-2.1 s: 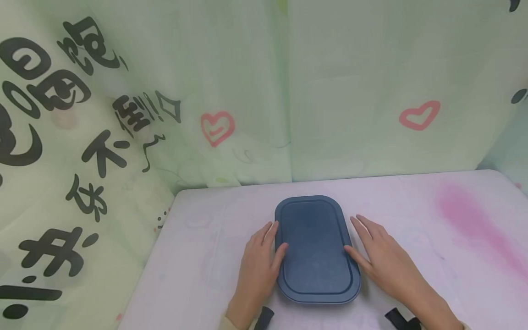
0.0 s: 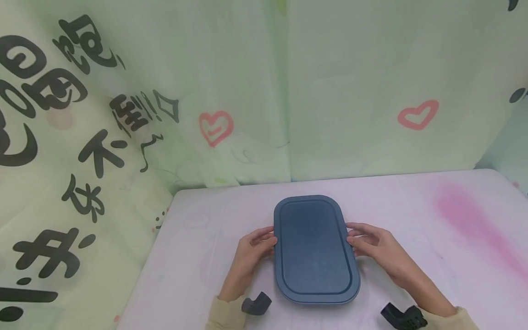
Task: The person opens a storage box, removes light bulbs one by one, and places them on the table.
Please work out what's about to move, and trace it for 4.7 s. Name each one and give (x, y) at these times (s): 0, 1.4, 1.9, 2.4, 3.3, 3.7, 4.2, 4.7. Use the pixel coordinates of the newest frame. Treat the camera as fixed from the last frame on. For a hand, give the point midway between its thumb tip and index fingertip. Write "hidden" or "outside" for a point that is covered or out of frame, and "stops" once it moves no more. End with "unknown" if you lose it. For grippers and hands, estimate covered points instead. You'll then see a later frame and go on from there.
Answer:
dark blue box lid: (316, 248) (315, 248) (315, 247) (315, 247) (302, 245) (292, 245) (281, 245) (270, 245)
left hand: (283, 232) (282, 231) (282, 229) (281, 228) (269, 229) (261, 228) (251, 229) (243, 229)
right hand: (351, 228) (352, 228) (353, 228) (353, 228) (341, 227) (332, 227) (320, 227) (310, 228)

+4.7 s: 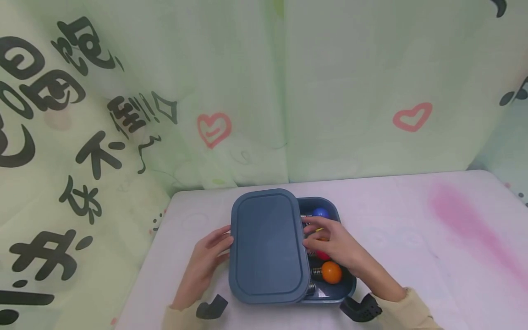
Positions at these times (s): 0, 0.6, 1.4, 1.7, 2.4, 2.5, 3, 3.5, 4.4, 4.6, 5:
dark blue box lid: (268, 246) (253, 249) (238, 251) (233, 251) (222, 253) (221, 253) (216, 256) (213, 259) stops
left hand: (241, 230) (228, 233) (215, 236) (211, 238) (199, 239) (199, 240) (196, 244) (195, 246) (192, 246) (194, 242) (206, 238)
right hand: (308, 228) (293, 230) (278, 235) (272, 235) (259, 237) (258, 238) (253, 240) (251, 248) (247, 242) (249, 240) (261, 234)

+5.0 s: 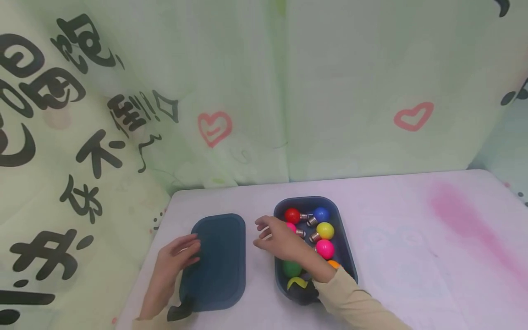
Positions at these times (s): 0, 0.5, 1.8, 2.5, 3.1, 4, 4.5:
left hand: (207, 237) (228, 235) (274, 232) (282, 237) stops
right hand: (262, 233) (278, 229) (306, 226) (310, 225) (307, 221) (302, 213) (300, 212)

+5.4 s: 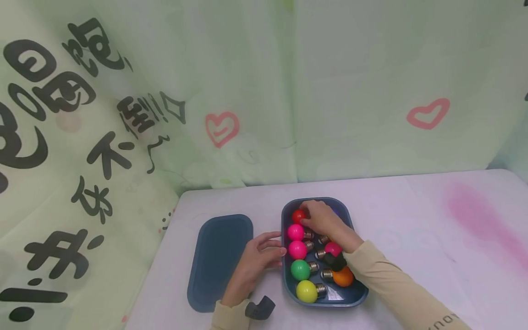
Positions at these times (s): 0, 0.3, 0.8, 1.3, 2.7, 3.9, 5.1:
red light bulb: (300, 216) (300, 216) (301, 214) (309, 213) (343, 207) (361, 203) (364, 211)
right hand: (306, 214) (306, 214) (307, 213) (315, 212) (348, 207) (365, 203) (368, 209)

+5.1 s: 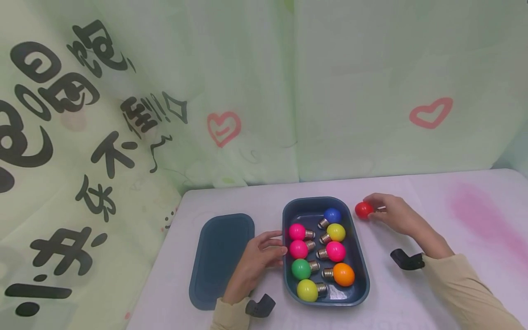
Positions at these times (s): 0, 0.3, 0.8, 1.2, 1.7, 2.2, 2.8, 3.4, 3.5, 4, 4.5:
right hand: (370, 209) (370, 210) (370, 208) (368, 206) (355, 204) (338, 206) (321, 214) (310, 221) (308, 222) (305, 225) (303, 227)

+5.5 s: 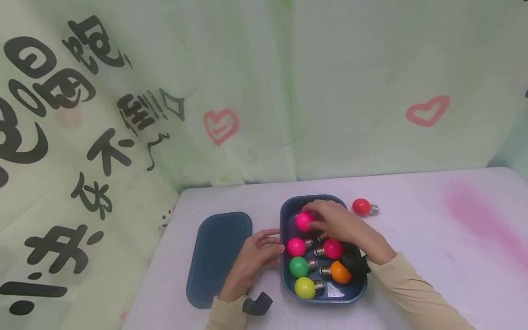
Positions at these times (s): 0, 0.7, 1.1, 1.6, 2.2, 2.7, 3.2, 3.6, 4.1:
pink light bulb: (306, 222) (323, 217) (332, 213) (346, 210) (360, 211) (368, 216) (369, 221) stops
right hand: (312, 221) (330, 217) (337, 214) (350, 211) (365, 213) (371, 218) (371, 221) stops

